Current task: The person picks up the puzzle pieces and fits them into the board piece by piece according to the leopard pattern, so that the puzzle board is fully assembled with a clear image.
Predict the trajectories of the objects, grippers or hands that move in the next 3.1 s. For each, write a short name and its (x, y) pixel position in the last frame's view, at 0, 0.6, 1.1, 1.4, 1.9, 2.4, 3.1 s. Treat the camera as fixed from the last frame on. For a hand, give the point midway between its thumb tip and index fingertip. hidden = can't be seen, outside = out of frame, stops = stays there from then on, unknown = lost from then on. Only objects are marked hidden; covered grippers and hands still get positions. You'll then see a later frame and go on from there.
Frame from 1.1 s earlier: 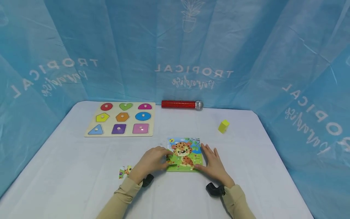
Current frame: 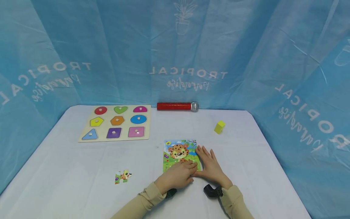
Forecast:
puzzle piece with leopard cheek and flower: (122, 176) (122, 176) (122, 176) (122, 176) (124, 175) (163, 159) (173, 155)
left hand: (191, 172) (188, 171) (184, 170) (151, 164) (120, 173) (157, 159) (172, 161)

